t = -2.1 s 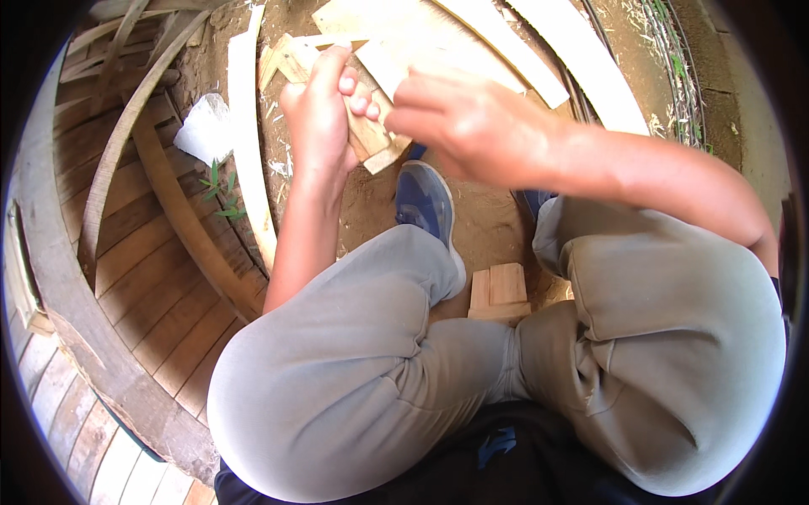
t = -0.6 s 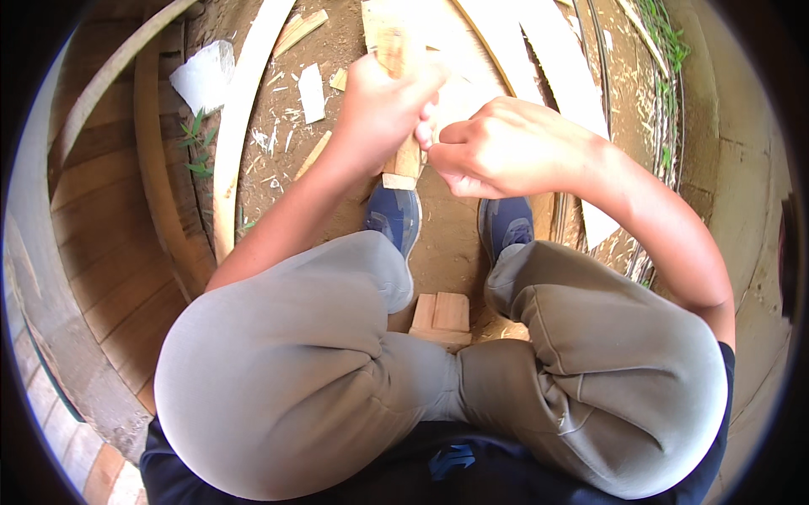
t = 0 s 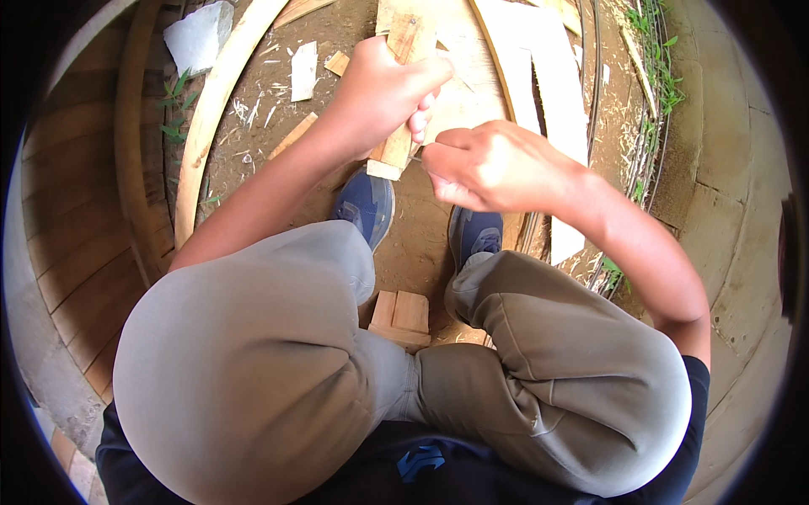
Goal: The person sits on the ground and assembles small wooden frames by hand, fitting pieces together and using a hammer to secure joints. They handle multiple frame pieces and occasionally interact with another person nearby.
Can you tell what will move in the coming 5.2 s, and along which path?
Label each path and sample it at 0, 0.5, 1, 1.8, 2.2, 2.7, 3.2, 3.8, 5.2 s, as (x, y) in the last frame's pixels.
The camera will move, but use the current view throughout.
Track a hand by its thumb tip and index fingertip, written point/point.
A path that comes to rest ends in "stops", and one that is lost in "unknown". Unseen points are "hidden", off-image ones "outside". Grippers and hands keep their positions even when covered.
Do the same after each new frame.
small open square wooden frame: (404, 88) (403, 87) (391, 52) hidden hidden hidden hidden hidden hidden
left hand: (452, 71)/(434, 89) (442, 66)/(428, 88) (439, 22)/(428, 43) unknown
right hand: (439, 184)/(451, 170) (436, 172)/(455, 169) (442, 134)/(462, 143) unknown

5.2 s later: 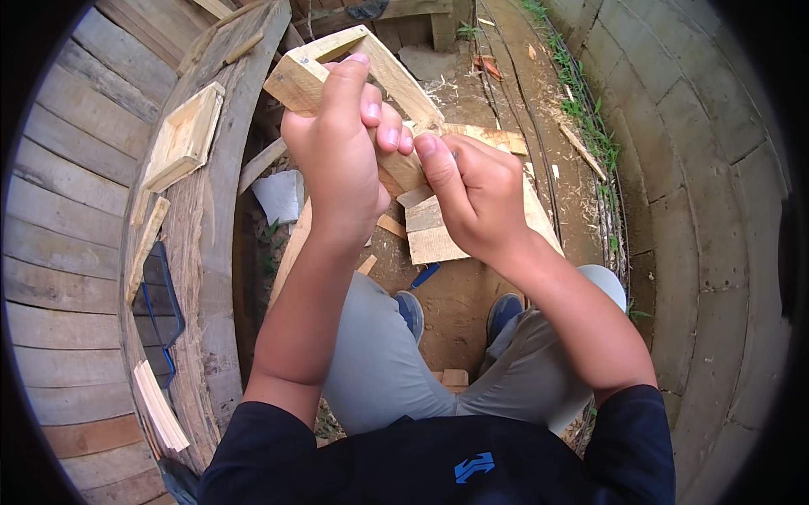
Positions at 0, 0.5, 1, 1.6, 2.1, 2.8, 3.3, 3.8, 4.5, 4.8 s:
small open square wooden frame: (363, 101) (368, 94) (314, 73) (386, 79) (387, 88) (376, 95) (364, 99) (361, 96) (375, 104) (389, 114)
left hand: (357, 57)/(360, 81) (360, 51)/(362, 83) (335, 62)/(336, 101) (415, 74)/(403, 100) (407, 71)/(395, 89) (399, 69)/(386, 85) (387, 70)/(375, 82) (379, 64)/(369, 77) (401, 73)/(388, 85) (412, 79)/(399, 89)
right hand: (419, 148)/(432, 171) (419, 151)/(438, 172) (413, 135)/(424, 170) (434, 154)/(455, 172) (423, 154)/(442, 170) (421, 152)/(435, 167) (409, 153)/(433, 165) (402, 152)/(422, 167) (413, 163)/(441, 176) (421, 167)/(445, 180)

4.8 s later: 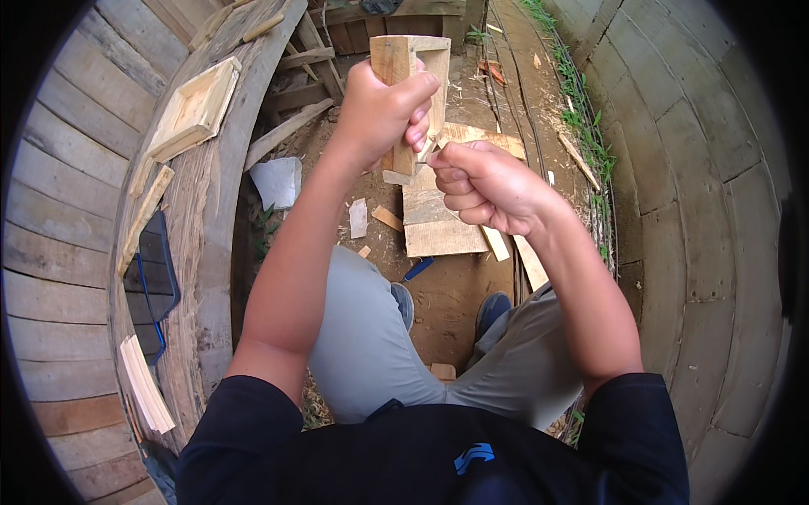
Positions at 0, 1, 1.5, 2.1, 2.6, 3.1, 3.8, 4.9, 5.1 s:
small open square wooden frame: (410, 101) (408, 103) (394, 91) (391, 96) (398, 98) (396, 100) (395, 100) (408, 121) (401, 117)
left hand: (435, 70)/(422, 79) (436, 73)/(422, 82) (427, 65)/(417, 76) (426, 69)/(415, 80) (430, 73)/(414, 83) (427, 72)/(414, 82) (427, 69)/(415, 82) (443, 92)/(436, 106) (434, 85)/(428, 101)
right hand: (435, 153)/(457, 168) (430, 153)/(462, 169) (432, 142)/(458, 158) (428, 149)/(457, 162) (429, 156)/(458, 171) (426, 158)/(457, 172) (436, 153)/(467, 171) (458, 176)/(442, 161) (451, 174)/(435, 167)

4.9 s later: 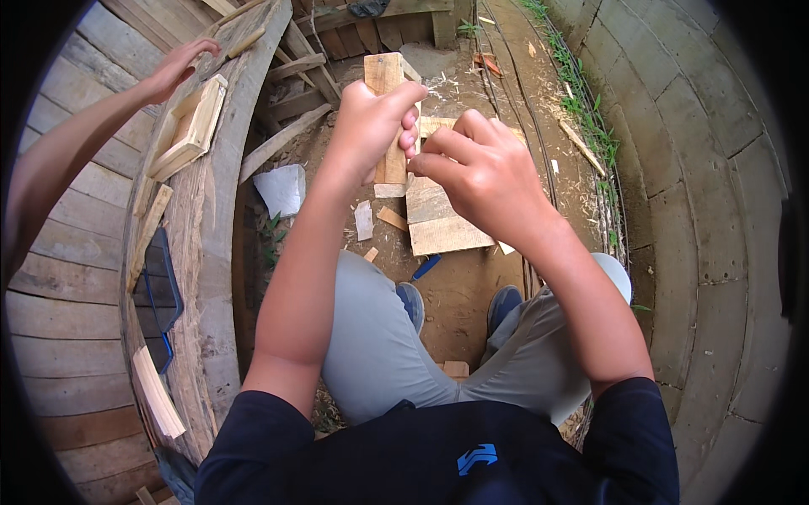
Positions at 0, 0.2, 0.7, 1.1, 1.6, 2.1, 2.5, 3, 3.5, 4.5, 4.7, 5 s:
small open square wooden frame: (392, 120) (385, 116) (401, 125) (399, 120) (377, 96) (409, 92) outside hidden hidden hidden hidden hidden
left hand: (424, 87)/(418, 102) (414, 81)/(409, 98) (434, 96)/(423, 112) (431, 89)/(416, 107) (387, 72)/(381, 83) (422, 74)/(413, 81) outside unknown
right hand: (446, 171)/(428, 157) (440, 169)/(422, 164) (452, 169)/(435, 164) (450, 162)/(432, 159) (421, 180)/(423, 159) (498, 203)/(490, 172) (655, 440)/(668, 414) outside outside unknown

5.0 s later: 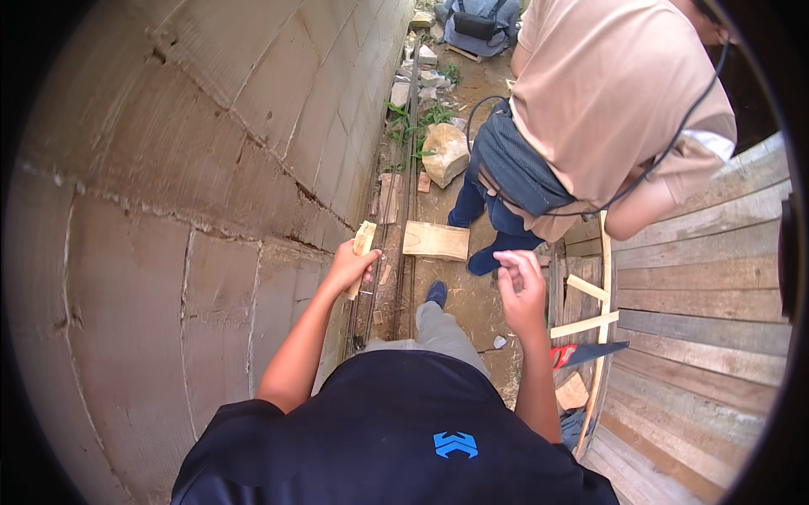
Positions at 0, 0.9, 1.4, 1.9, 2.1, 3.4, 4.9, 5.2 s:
small open square wooden frame: (360, 258) (396, 97) (399, 74) (431, 45) (435, 30) (507, 28) (510, 48) (512, 50)
left hand: (378, 254)/(368, 256) (415, 90)/(408, 93) (416, 69)/(409, 71) (443, 43)/(438, 44) (448, 30)/(442, 31) (514, 29)/(509, 32) (519, 49)/(514, 50) (520, 51)/(516, 52)
right hand: (502, 272)/(497, 256) (560, 121)/(560, 107) (525, 115)/(520, 100) (514, 143)/(514, 136) (519, 140)/(521, 136) (552, 35)/(552, 35) (519, 28)/(515, 32) (516, 26)/(512, 29)

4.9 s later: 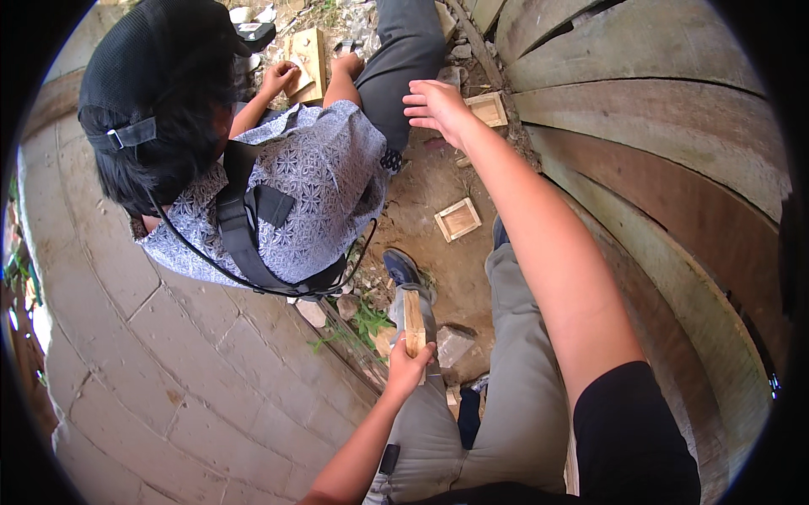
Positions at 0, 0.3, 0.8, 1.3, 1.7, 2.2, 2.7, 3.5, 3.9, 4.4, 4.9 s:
small open square wooden frame: (413, 328) (420, 329) (431, 275) (447, 183) (443, 176) (439, 198) (449, 254) (408, 269) (419, 268) (466, 258) (456, 226)
claw hammer with wooden handle: (346, 53) (346, 53) (346, 53) (346, 53) (346, 53) (346, 53) (445, 75) (502, 331) (475, 327) (491, 309) (480, 303)
left hand: (433, 344)/(425, 338) (438, 345)/(429, 338) (427, 247)/(432, 255) (420, 158)/(431, 165) (419, 148)/(428, 155) (435, 172)/(438, 178) (459, 237)/(457, 240) (404, 276)/(397, 273) (417, 274)/(398, 269) (458, 267)/(453, 268) (453, 248)/(446, 246)
right hand: (413, 84)/(408, 88) (399, 78)/(395, 81) (465, 116)/(451, 107) (485, 205)/(478, 162) (488, 191)/(471, 155) (457, 111)/(458, 107) (439, 69)/(451, 62) (501, 319)/(501, 313) (470, 312)/(469, 316) (494, 304)/(487, 303) (483, 298)/(475, 299)

